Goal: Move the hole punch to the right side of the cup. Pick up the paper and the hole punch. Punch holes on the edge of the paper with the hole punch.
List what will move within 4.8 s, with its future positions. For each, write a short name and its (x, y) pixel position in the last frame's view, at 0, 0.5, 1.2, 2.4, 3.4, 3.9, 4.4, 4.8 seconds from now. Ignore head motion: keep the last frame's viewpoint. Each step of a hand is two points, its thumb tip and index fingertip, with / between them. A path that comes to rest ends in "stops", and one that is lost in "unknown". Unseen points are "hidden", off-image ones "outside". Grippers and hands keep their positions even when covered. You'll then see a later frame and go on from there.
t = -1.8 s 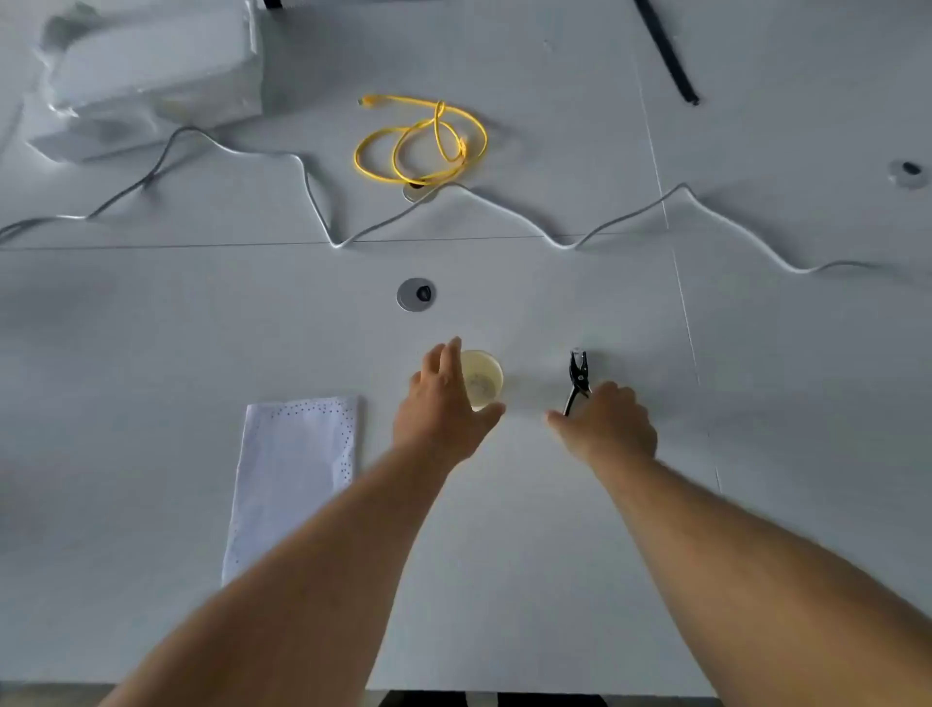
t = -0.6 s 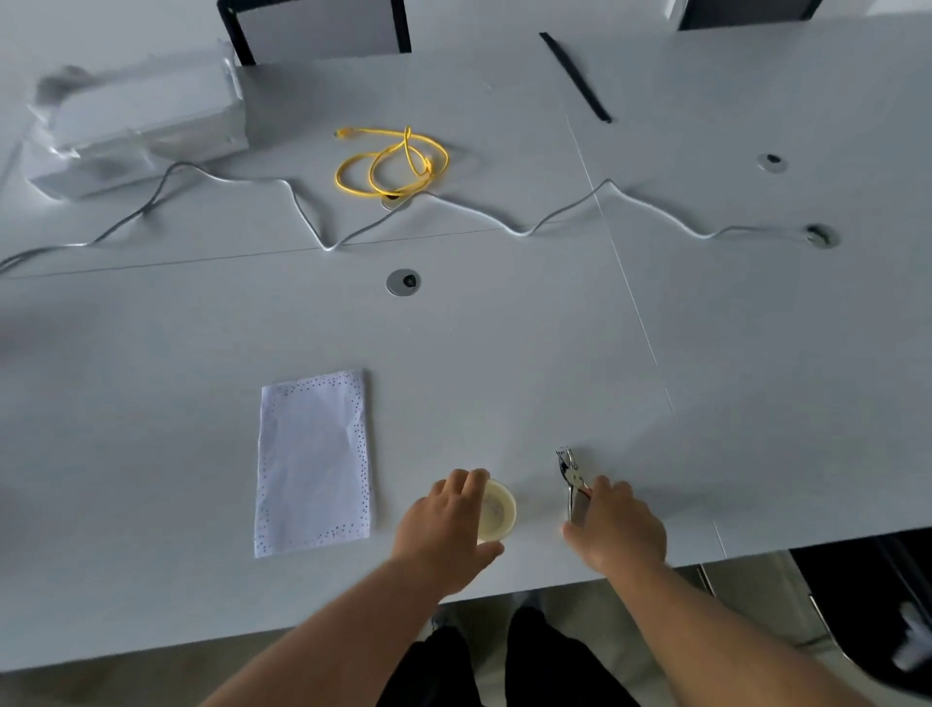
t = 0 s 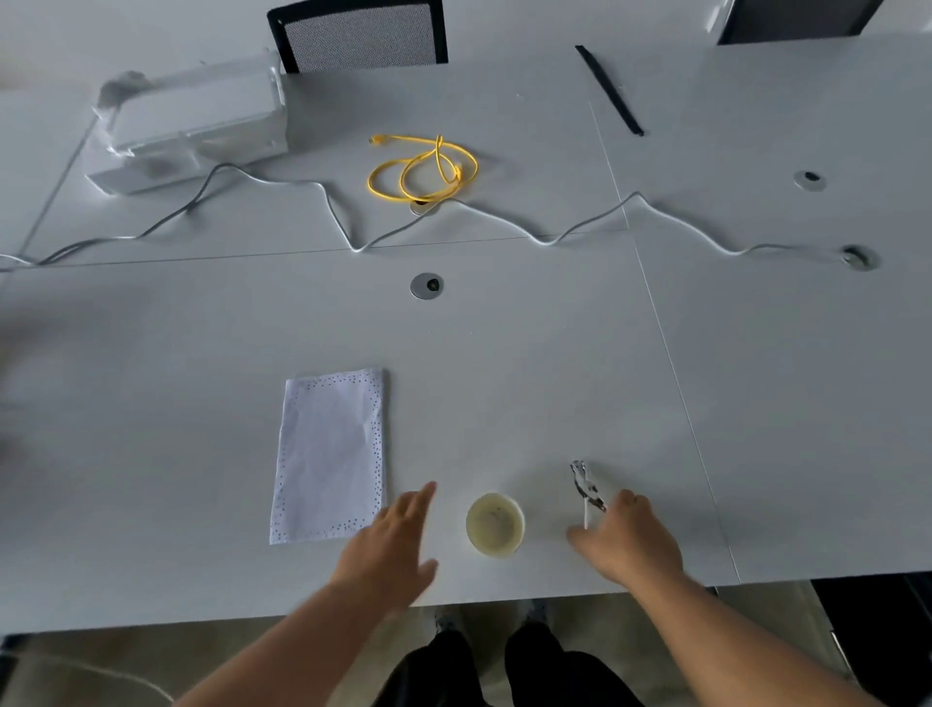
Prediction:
metal hole punch: (588, 493) (583, 449) (473, 324) (541, 521) (539, 635) (506, 629) (512, 635) (525, 633)
white paper with punched edges: (331, 456) (336, 456) (390, 329) (407, 488) (344, 532) (326, 526) (357, 531) (340, 543)
left hand: (435, 553)/(425, 473) (320, 497)/(277, 491) (377, 379)/(377, 370) (371, 632)/(404, 645) (389, 600)/(413, 623) (370, 581)/(397, 606) (394, 594)/(422, 621) (382, 601)/(412, 630)
right hand: (574, 525)/(615, 513) (577, 467)/(596, 478) (451, 377)/(459, 372) (518, 527)/(520, 537) (527, 659)/(513, 641) (497, 658)/(482, 636) (499, 657)/(482, 643) (511, 673)/(497, 632)

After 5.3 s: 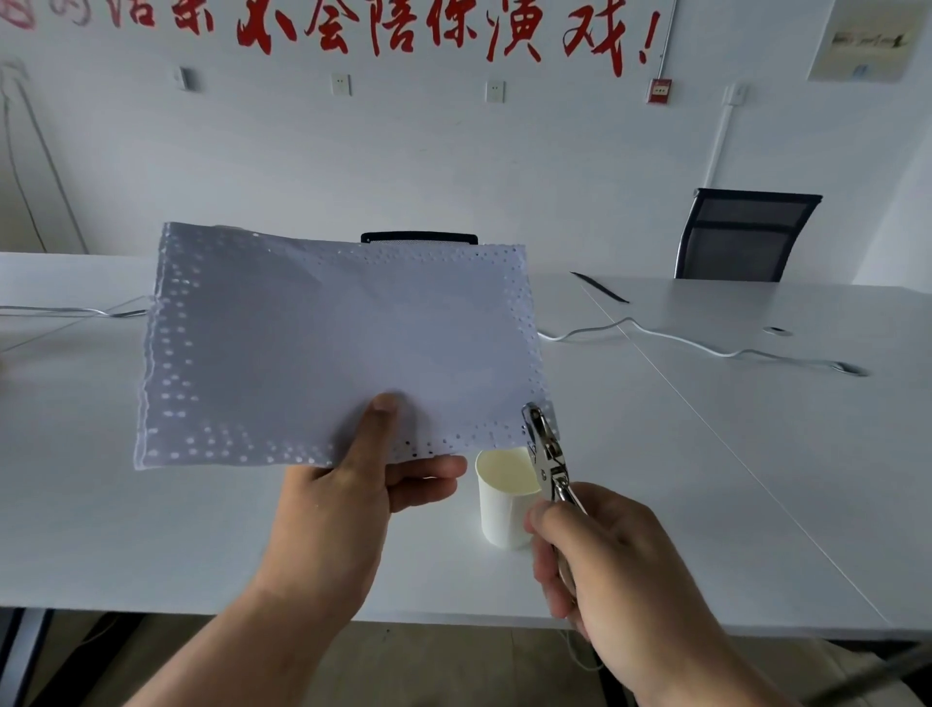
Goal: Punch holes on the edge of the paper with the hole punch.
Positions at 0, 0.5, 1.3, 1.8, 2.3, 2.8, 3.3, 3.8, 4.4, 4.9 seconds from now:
metal hole punch: (552, 466) (553, 465) (542, 467) (559, 496) (545, 479) (558, 496) (542, 491) (542, 482) (575, 500) (552, 470)
white paper with punched edges: (347, 350) (369, 365) (398, 386) (397, 383) (400, 388) (393, 387) (398, 387) (403, 388) (397, 387) (326, 359)
left hand: (380, 391)/(415, 396) (395, 403)/(429, 408) (416, 430)/(442, 433) (416, 425)/(443, 426) (417, 431)/(442, 430) (414, 428)/(441, 429) (416, 431)/(446, 433) (418, 433)/(445, 429) (416, 429)/(440, 426) (340, 403)/(346, 404)
right hand: (540, 518)/(546, 558) (544, 520)/(565, 558) (534, 488)/(547, 532) (540, 478)/(532, 529) (534, 479)/(539, 538) (540, 474)/(529, 530) (529, 478)/(525, 536) (535, 478)/(539, 542) (563, 482)/(546, 534) (553, 479)/(572, 488)

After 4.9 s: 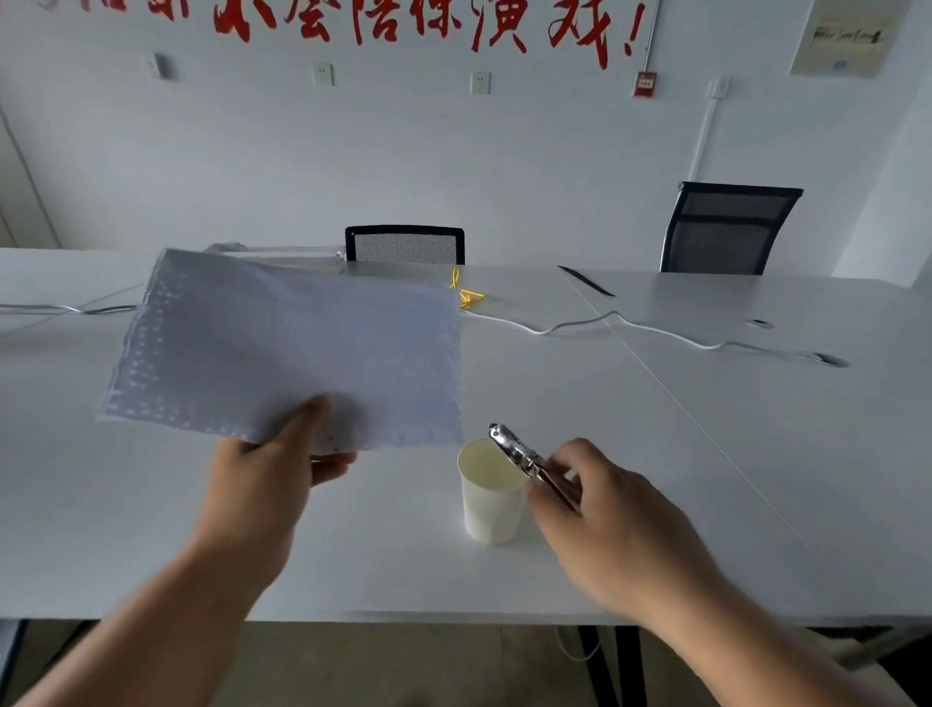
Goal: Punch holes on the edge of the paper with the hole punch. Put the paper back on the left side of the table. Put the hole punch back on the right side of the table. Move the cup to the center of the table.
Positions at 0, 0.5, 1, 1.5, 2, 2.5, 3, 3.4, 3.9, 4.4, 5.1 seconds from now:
metal hole punch: (533, 465) (575, 434) (630, 459) (631, 471) (649, 496) stops
white paper with punched edges: (296, 354) (216, 354) (303, 469) (284, 472) stops
left hand: (317, 400)/(323, 401) (225, 387)/(232, 381) (268, 468)/(249, 426) (273, 453)/(237, 408) (445, 525)/(447, 515) (431, 583)/(444, 574) (446, 650)/(496, 652) (448, 613)/(504, 647) (446, 600)/(499, 634) (440, 605)/(503, 640) (427, 359)/(477, 371)
right hand: (534, 474)/(554, 482) (566, 446)/(582, 458) (622, 474)/(652, 502) (616, 480)/(659, 493) (466, 542)/(504, 463) (480, 545)/(514, 473) (448, 673)/(472, 546) (500, 588)/(513, 512) (523, 556)/(508, 514) (487, 644)/(456, 604) (549, 426)/(528, 417)

